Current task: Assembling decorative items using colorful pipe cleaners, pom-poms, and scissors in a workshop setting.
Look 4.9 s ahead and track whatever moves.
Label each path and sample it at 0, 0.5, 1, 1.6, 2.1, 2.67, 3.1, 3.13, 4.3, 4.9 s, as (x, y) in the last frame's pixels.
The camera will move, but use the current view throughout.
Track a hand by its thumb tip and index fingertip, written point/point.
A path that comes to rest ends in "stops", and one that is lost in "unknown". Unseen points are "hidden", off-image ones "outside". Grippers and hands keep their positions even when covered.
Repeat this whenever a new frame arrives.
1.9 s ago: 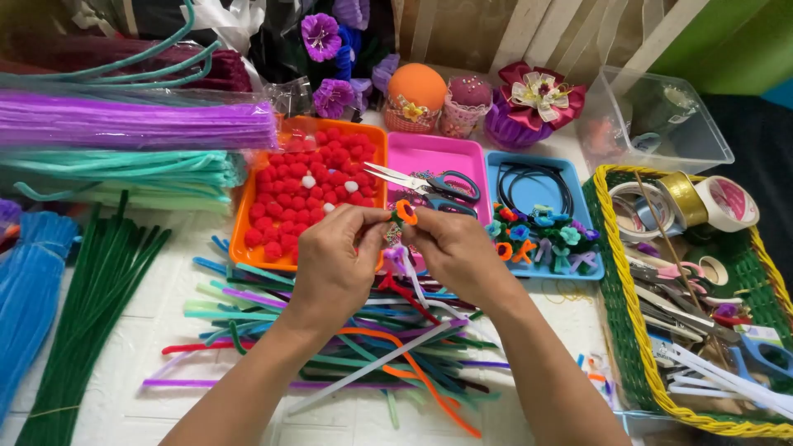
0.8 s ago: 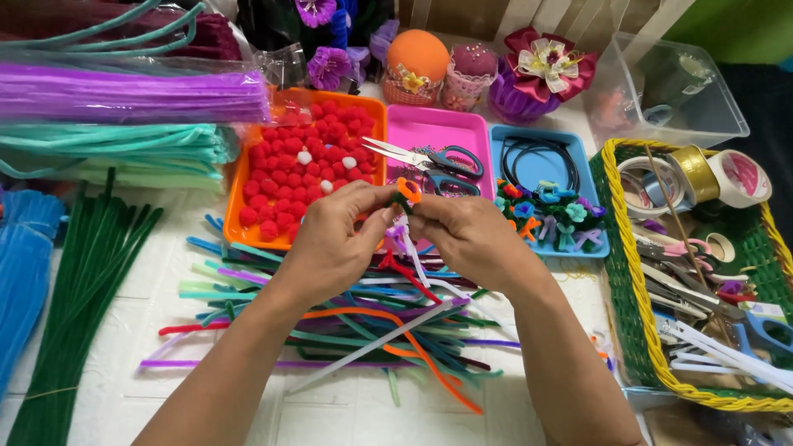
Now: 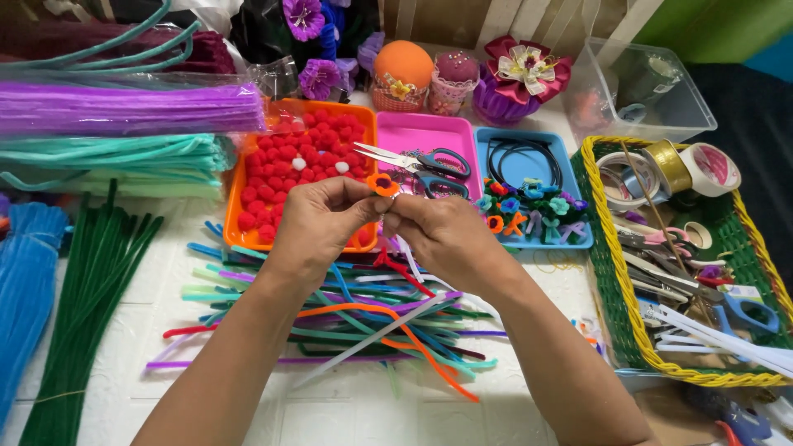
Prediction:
orange pipe cleaner flower with green stem: (383, 187) (390, 202) (379, 195) (381, 223) (380, 240) (372, 253) stops
dark green pipe cleaner: hidden hidden hidden hidden hidden (398, 296) (415, 279) (419, 277) (393, 162) (378, 182)
left hand: (390, 202)/(382, 196) (394, 217)/(389, 217) (381, 210)/(380, 211) (384, 235)/(377, 233) (359, 244)/(355, 232) (366, 304)/(371, 274) (361, 307)/(364, 282) (363, 308)/(365, 280) (401, 189)/(420, 190) (399, 206)/(420, 208)
right hand: (391, 222)/(385, 230) (435, 236)/(417, 241) (468, 252)/(458, 241) (462, 235)/(457, 239) (410, 297)/(410, 293) (412, 305)/(412, 296) (488, 271)/(464, 274) (496, 268)/(478, 271) (431, 148)/(416, 154) (413, 169)/(400, 177)

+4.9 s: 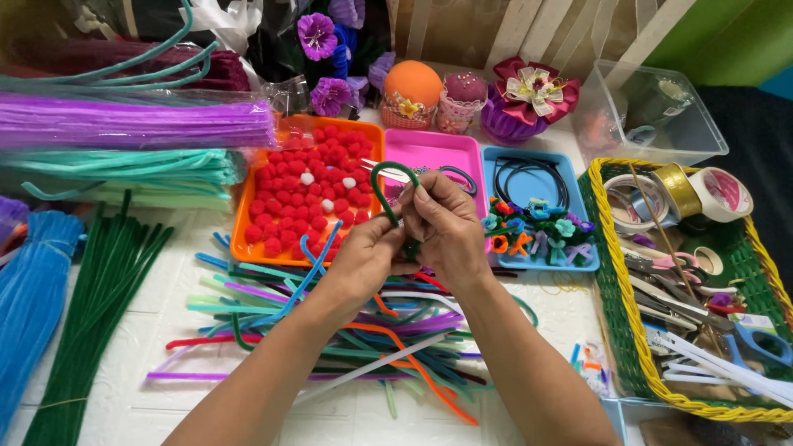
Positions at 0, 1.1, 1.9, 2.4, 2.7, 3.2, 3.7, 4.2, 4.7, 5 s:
scissors with black and blue handles: (418, 177) (418, 177) (418, 177) (427, 179) (427, 179) (453, 139) (405, 211) (407, 178) stops
dark green pipe cleaner: (383, 198) (388, 203) (415, 219) (393, 203) (390, 198) (372, 188) (349, 170) (378, 199) stops
left hand: (403, 222)/(424, 224) (410, 252)/(411, 216) (391, 269)/(396, 266) (378, 256)/(393, 233) (375, 255)/(390, 229) (362, 239)/(372, 216) (349, 219)/(355, 194) (368, 242)/(373, 222) stops
right hand: (417, 187)/(404, 195) (419, 190)/(406, 200) (438, 178)/(433, 190) (448, 204)/(451, 186) (451, 201)/(452, 180) (464, 184)/(483, 168) (420, 225)/(405, 263) (430, 189)/(393, 236) (431, 210)/(376, 231) (435, 207)/(373, 225)

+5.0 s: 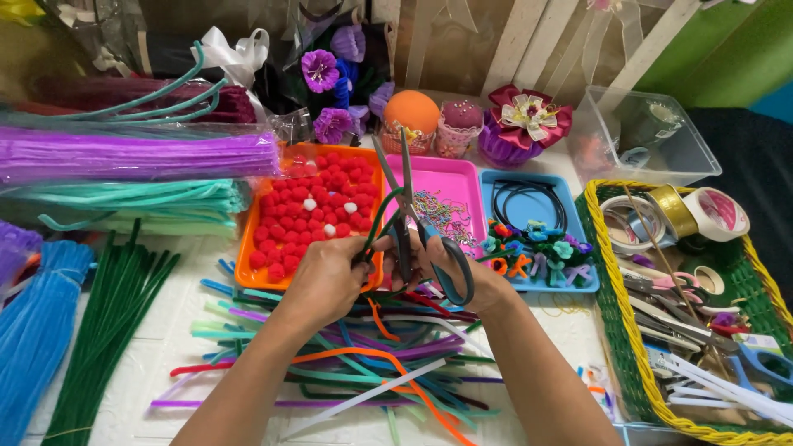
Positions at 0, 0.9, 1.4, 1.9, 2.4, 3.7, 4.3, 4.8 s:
scissors with black and blue handles: (406, 208) (419, 200) (487, 178) (420, 245) (422, 243) (468, 251) (435, 321) (419, 345)
dark green pipe cleaner: (380, 225) (386, 216) (384, 229) (403, 268) (408, 262) (364, 271) (395, 294) (389, 324)
left hand: (368, 267)/(375, 249) (367, 251)/(379, 246) (387, 280)/(399, 258) (404, 313)/(421, 300) (403, 263)/(413, 279) (365, 279)/(383, 289) (395, 311)/(414, 319) (381, 345)/(401, 354)
right hand: (433, 233)/(374, 249) (461, 219)/(405, 258) (477, 220)/(435, 208) (414, 303)/(398, 255) (413, 298)/(398, 248) (460, 294)/(481, 278) (440, 366)/(465, 338) (417, 385)/(461, 359)

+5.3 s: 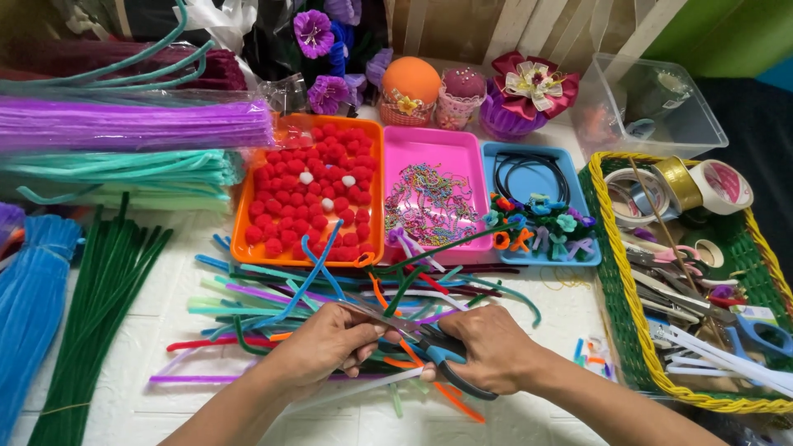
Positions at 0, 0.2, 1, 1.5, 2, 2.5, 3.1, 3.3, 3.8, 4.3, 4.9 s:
scissors with black and blue handles: (415, 334) (413, 336) (424, 159) (406, 165) stops
dark green pipe cleaner: (384, 321) (382, 323) (367, 294) (368, 252) (379, 251) (392, 251) (442, 264) (461, 258) (438, 209) (428, 201) (420, 203)
left hand: (383, 327)/(400, 340) (383, 332)/(399, 343) (380, 284)/(396, 284) (374, 255)/(388, 256) (395, 304)/(385, 296) (409, 274)/(407, 280) (435, 296)/(437, 296) (449, 292)/(449, 291) (442, 225)/(434, 199) (431, 206)/(434, 198) (419, 203)/(426, 196)
right hand: (418, 373)/(470, 352) (420, 377)/(468, 354) (413, 187)/(457, 186) (405, 199)/(434, 168) (407, 208)/(411, 187) (408, 261)/(409, 264) (461, 225)/(460, 235) (493, 211)/(490, 217) (467, 188)/(459, 189) (449, 193)/(444, 190) (436, 203)/(431, 200)

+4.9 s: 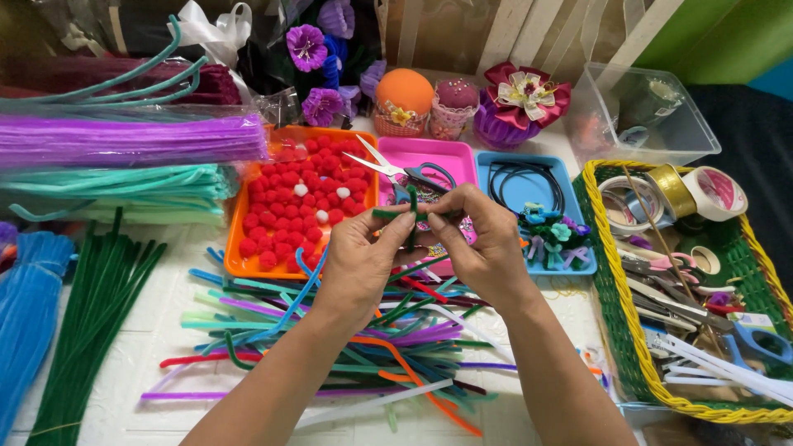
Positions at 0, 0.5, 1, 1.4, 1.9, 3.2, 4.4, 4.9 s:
dark green pipe cleaner: (413, 216) (421, 218) (411, 224) (412, 222) (414, 216) (424, 215) (405, 226) (446, 228)
left hand: (412, 216)/(419, 208) (420, 222)/(426, 212) (414, 215)/(420, 202) (411, 217)/(416, 196) (416, 225)/(415, 201) (422, 225)/(426, 211) (408, 245)/(410, 254) (442, 243)/(446, 237)
right hand: (429, 216)/(423, 213) (441, 215)/(417, 206) (437, 216)/(413, 219) (449, 212)/(420, 219) (449, 216)/(416, 213) (454, 218)/(437, 209) (417, 228)/(402, 225) (457, 203)/(446, 209)

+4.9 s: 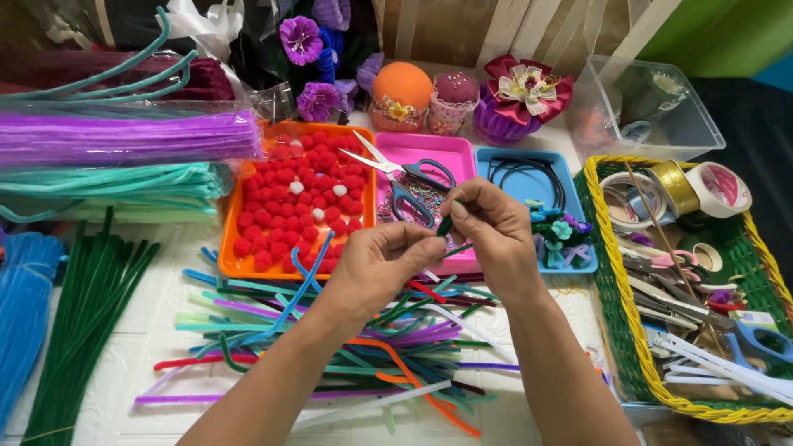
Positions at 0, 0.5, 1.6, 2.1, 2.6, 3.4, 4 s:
dark green pipe cleaner: (444, 228) (437, 257) (445, 232) (439, 227) (436, 217) (431, 229) (420, 231)
left hand: (440, 244)/(443, 237) (438, 246)/(450, 253) (442, 248)/(448, 243) (435, 242)/(437, 231) (427, 233)/(433, 229) (424, 234)/(433, 235) (416, 231)/(417, 241)
right hand: (455, 202)/(443, 209) (446, 216)/(433, 223) (452, 206)/(442, 215) (446, 206)/(432, 210) (442, 213)/(433, 222) (448, 210)/(441, 220) (435, 229)/(415, 221)

